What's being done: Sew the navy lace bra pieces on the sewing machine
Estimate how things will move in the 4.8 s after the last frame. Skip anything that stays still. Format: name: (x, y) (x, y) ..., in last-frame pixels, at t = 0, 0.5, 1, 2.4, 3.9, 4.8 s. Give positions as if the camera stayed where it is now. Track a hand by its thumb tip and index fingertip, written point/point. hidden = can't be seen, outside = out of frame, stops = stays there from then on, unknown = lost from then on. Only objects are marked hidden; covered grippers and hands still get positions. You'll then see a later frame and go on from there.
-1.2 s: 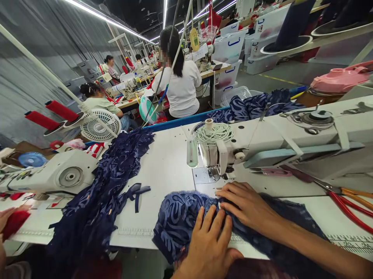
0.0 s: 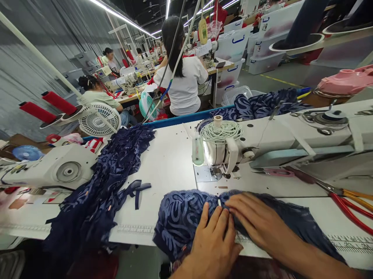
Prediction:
navy lace bra piece: (220, 213) (219, 209) (219, 208) (217, 210) (207, 209) (211, 206)
pink thread snips: (275, 172) (275, 172) (275, 172) (273, 175) (253, 176) (281, 176)
left hand: (243, 245)/(234, 217) (227, 223)/(222, 206) (228, 226)/(220, 207) (215, 202)/(212, 198) (205, 195)/(205, 193) (234, 240)/(222, 206)
right hand: (235, 206)/(225, 203) (233, 208)/(221, 207) (230, 205)/(217, 205) (283, 178)/(269, 173) (249, 183)/(244, 173) (210, 186)/(215, 188)

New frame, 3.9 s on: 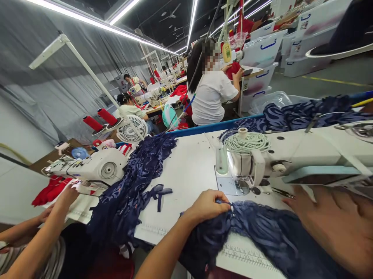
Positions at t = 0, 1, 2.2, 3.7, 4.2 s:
navy lace bra piece: (233, 225) (238, 223) (230, 238) (204, 188) (201, 190)
pink thread snips: (294, 197) (338, 203) stops
left hand: (231, 209)/(230, 208) (268, 268)/(252, 225) (223, 204)/(228, 210) (234, 211)/(234, 209) (241, 227)/(236, 205)
right hand: (287, 204)/(281, 191) (237, 201)/(244, 204) (263, 256)/(248, 248) (251, 196)/(239, 193) (266, 204)/(253, 204)

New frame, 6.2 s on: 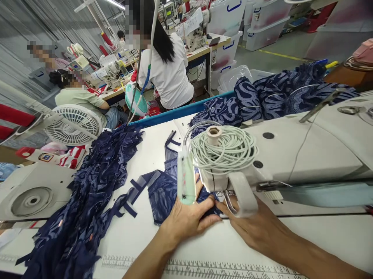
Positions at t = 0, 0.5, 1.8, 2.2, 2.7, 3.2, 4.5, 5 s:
navy lace bra piece: (174, 194) (173, 193) (171, 186) (169, 185) (169, 184) (168, 182) (159, 205) (163, 207)
left hand: (219, 218)/(214, 202) (217, 214)/(215, 198) (205, 202)/(214, 202) (203, 198)/(211, 199) (201, 196)/(210, 197) (197, 195)/(207, 188) (181, 218)/(186, 219) (186, 220)/(190, 225)
right hand: (235, 213)/(215, 201) (233, 212)/(213, 200) (233, 203)/(220, 202) (234, 202)/(229, 210) (235, 202)/(228, 208) (246, 197)/(236, 198) unknown

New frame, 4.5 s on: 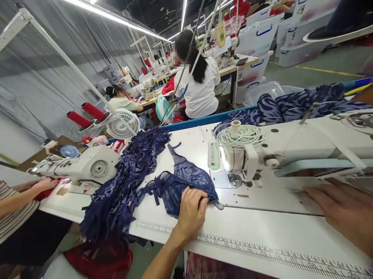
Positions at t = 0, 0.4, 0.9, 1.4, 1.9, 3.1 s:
navy lace bra piece: (186, 186) (190, 187) (190, 187) (203, 207) (231, 211) (240, 221)
pink thread snips: hidden (236, 207) (252, 198) (308, 194) stops
left hand: (205, 198)/(209, 200) (209, 198)/(212, 204) (208, 199)/(211, 204) (222, 222)/(231, 226) (206, 199)/(208, 193) outside/(262, 228)

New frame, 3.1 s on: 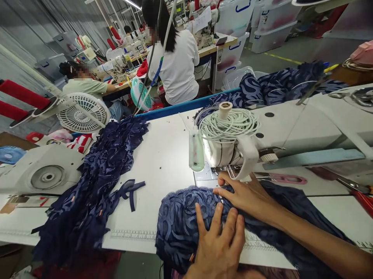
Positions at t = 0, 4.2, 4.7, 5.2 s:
navy bra band piece: hidden (213, 203) (217, 211) (220, 209)
left hand: outside/(243, 218) (165, 209)/(168, 204) (154, 211)/(166, 194) (247, 249)/(230, 206)
right hand: (214, 187)/(220, 187) (266, 202)/(280, 218) (267, 209)/(273, 220) (275, 207)/(252, 197)

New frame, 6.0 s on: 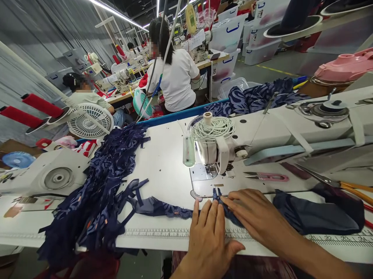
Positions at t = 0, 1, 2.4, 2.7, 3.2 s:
left hand: (243, 241)/(223, 206) (240, 232)/(227, 202) (234, 232)/(226, 205) stops
right hand: (238, 207)/(221, 200) (245, 215)/(224, 201) (241, 215)/(222, 201) stops

